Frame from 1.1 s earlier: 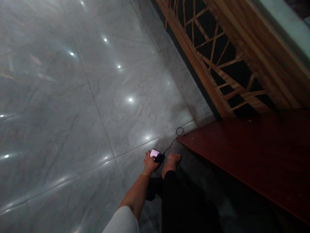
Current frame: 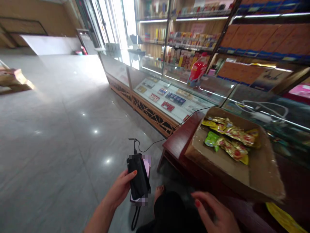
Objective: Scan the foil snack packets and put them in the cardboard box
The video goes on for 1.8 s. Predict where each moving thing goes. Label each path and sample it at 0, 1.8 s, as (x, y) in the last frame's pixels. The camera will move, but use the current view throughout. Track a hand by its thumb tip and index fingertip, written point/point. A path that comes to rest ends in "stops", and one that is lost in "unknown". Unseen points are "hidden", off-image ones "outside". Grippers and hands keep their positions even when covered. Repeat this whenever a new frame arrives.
smartphone with black power bank: (139, 177) (174, 151)
right hand: (194, 203)/(190, 195) (182, 150)/(177, 142)

